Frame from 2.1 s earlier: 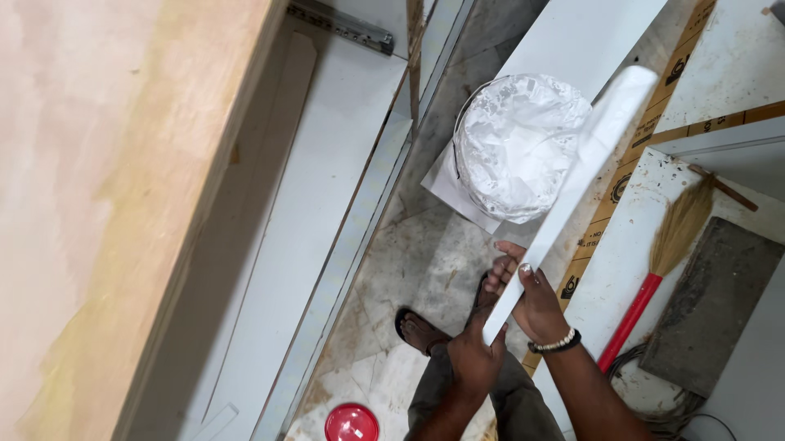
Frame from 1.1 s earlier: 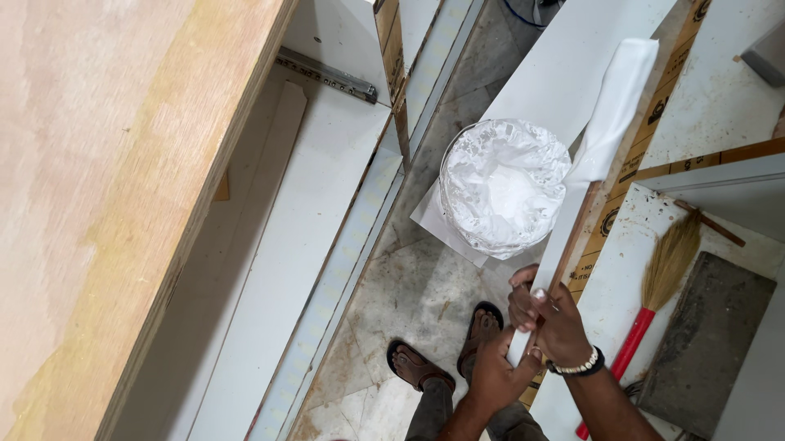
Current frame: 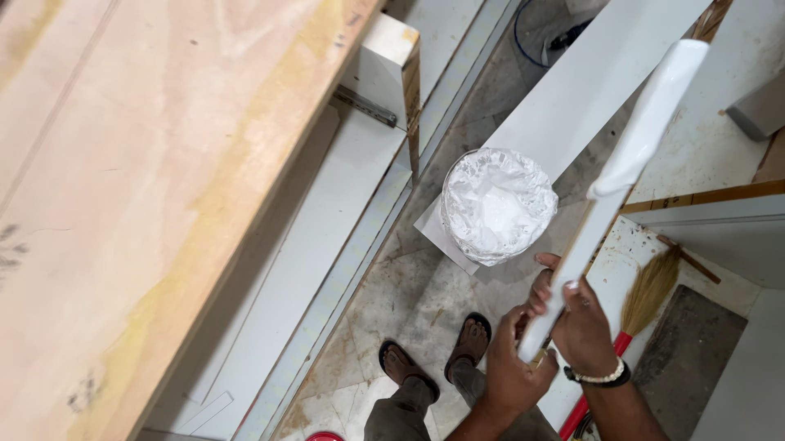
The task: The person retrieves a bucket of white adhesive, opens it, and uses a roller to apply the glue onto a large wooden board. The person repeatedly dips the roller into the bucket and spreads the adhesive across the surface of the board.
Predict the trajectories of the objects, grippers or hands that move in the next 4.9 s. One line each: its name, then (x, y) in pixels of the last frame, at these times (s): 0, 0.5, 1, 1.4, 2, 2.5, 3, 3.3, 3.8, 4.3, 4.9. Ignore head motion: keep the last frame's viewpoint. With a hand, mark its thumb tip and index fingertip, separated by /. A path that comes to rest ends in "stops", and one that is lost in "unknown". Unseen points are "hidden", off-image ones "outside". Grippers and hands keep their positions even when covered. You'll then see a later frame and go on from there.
long wooden stick with white laminate sides: (608, 201) (373, 111) (226, 222) (281, 174) (297, 131) (307, 139) (314, 105) (484, 70) (556, 309) (502, 250) (495, 270)
left hand: (543, 348)/(531, 318) (467, 398)/(431, 360) (349, 324)/(359, 319) (388, 246)/(420, 240) (378, 167)/(433, 157) (438, 161)/(460, 139) (443, 171)/(474, 173) (534, 312)/(497, 296) (603, 391)/(601, 386) (527, 273)/(529, 277) (460, 371)/(448, 338)
right hand: (574, 282)/(535, 268) (383, 258)/(361, 266) (223, 261)/(253, 268) (285, 225)/(334, 212) (324, 153)/(362, 146) (322, 161)/(356, 139) (340, 156)/(373, 150) (496, 174)/(467, 175) (547, 306)/(532, 315) (494, 237)/(491, 257) (470, 308)/(463, 300)

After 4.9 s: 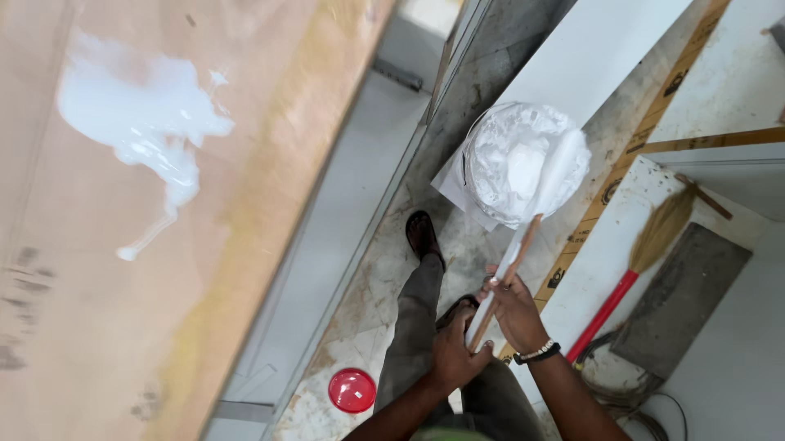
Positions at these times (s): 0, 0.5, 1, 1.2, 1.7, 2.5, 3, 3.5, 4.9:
long wooden stick with white laminate sides: (522, 239) (572, 201) (579, 178) (598, 178) (585, 176) (653, 206) (145, 440) (171, 398) (265, 286)
left hand: (488, 338)/(476, 307) (508, 306)/(499, 283) (517, 301)/(508, 278) (521, 291)/(514, 273) (530, 292)/(521, 271) (564, 351)/(548, 320) outside outside (397, 329)/(419, 314)
right hand: (497, 278)/(489, 269) (512, 267)/(509, 251) (519, 256)/(515, 233) (529, 259)/(519, 233) (542, 258)/(537, 229) (574, 298)/(570, 260) outside (219, 424)/(238, 421) (258, 344)/(297, 316)

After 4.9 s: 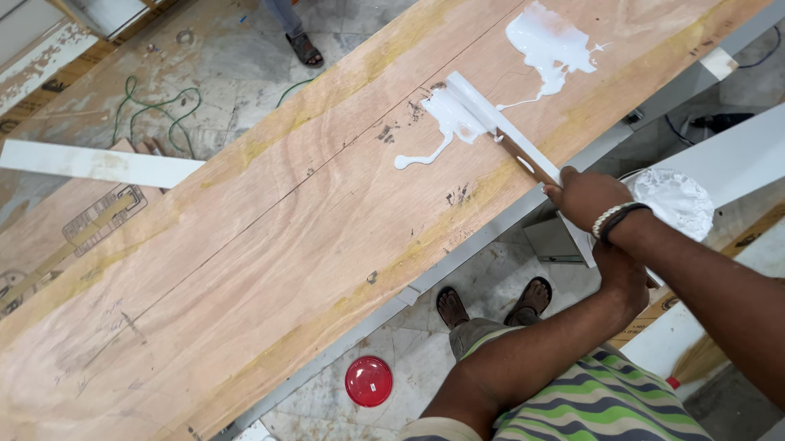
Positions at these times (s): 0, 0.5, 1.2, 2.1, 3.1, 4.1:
long wooden stick with white laminate sides: (545, 169) (552, 154) (590, 133) (680, 252) (670, 245) (729, 211)
left hand: (619, 231)/(630, 232) (639, 206)/(656, 202) (692, 227)/(686, 213) (709, 256)/(713, 262) (612, 304)/(615, 294) (645, 267)/(644, 258)
right hand: (549, 190)/(572, 188) (562, 168)/(574, 186) (611, 158)/(618, 168) (675, 245)/(651, 251) (638, 263)/(626, 256) (660, 243)/(669, 233)

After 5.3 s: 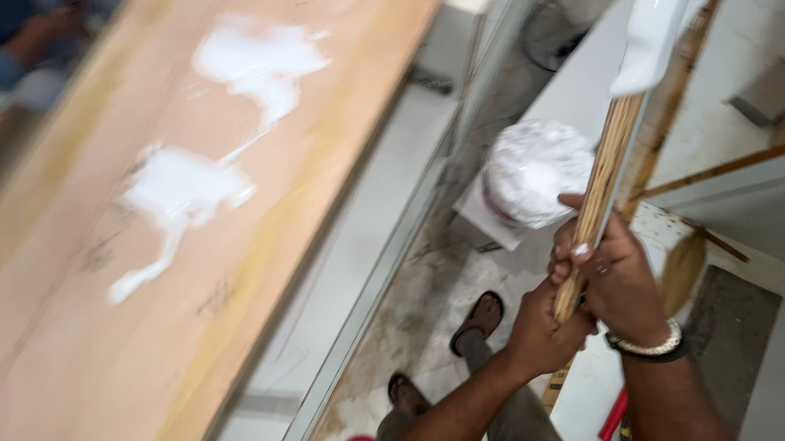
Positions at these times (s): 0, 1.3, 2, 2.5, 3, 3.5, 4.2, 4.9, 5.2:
long wooden stick with white laminate sides: (619, 123) (208, 364) (239, 338) (234, 337) (239, 315) (321, 345) (573, 223) (555, 224) (553, 220)
left hand: (583, 314)/(585, 301) (359, 401)/(358, 405) (371, 358)/(375, 380) (362, 393)/(377, 398) (370, 368)/(387, 366) outside (594, 250)/(601, 256) (563, 326)/(542, 304) (518, 325)/(500, 301)
right hand: (571, 240)/(559, 204) (246, 420)/(284, 387) (248, 393)/(293, 379) (260, 384)/(296, 354) (272, 368)/(297, 350) (342, 361)/(319, 375) (571, 213)/(548, 231) (545, 250)/(530, 259) (523, 271)/(516, 266)

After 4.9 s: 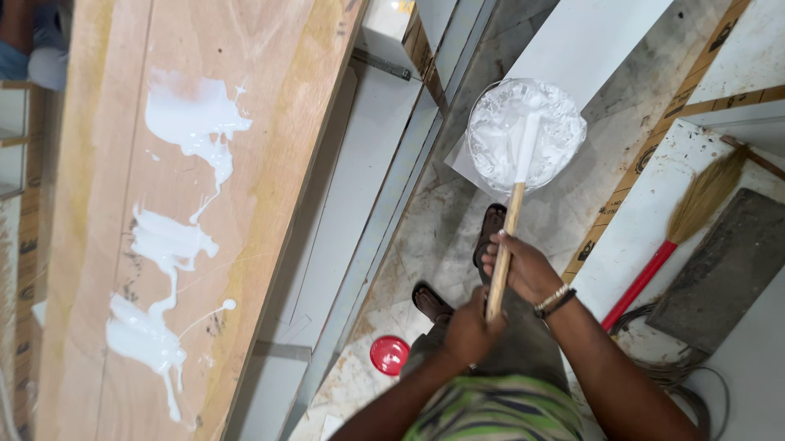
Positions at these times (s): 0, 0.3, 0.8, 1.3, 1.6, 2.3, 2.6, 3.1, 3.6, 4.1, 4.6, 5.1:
long wooden stick with white laminate sides: (514, 211) (526, 192) (549, 158) (566, 140) (573, 138) (382, 284) outside outside outside outside outside outside
left hand: (502, 311)/(490, 290) (485, 288)/(471, 268) (495, 241)/(488, 226) (507, 246)/(499, 230) (510, 237)/(501, 219) (446, 410)/(448, 385) outside outside outside outside outside outside
right hand: (503, 235)/(492, 239) (491, 243)/(488, 235) (503, 219)/(503, 201) (511, 208)/(505, 197) (515, 205)/(517, 186) (366, 391)/(359, 335) outside outside outside outside outside outside

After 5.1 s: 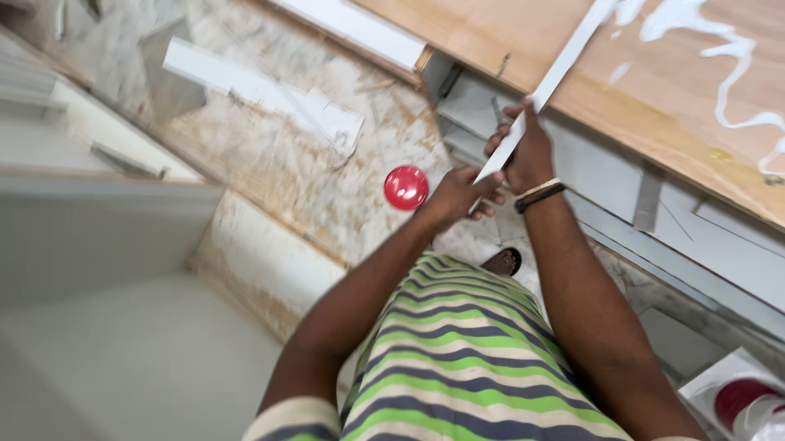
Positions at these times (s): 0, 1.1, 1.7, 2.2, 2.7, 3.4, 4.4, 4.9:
long wooden stick with white laminate sides: (545, 92) (633, 133) outside outside outside outside outside outside
left hand: (498, 177)/(495, 192) (483, 252)/(492, 231) outside outside outside (728, 439)/(737, 432) outside outside
right hand: (537, 105)/(506, 120) (543, 186)/(538, 196) outside outside outside outside outside outside

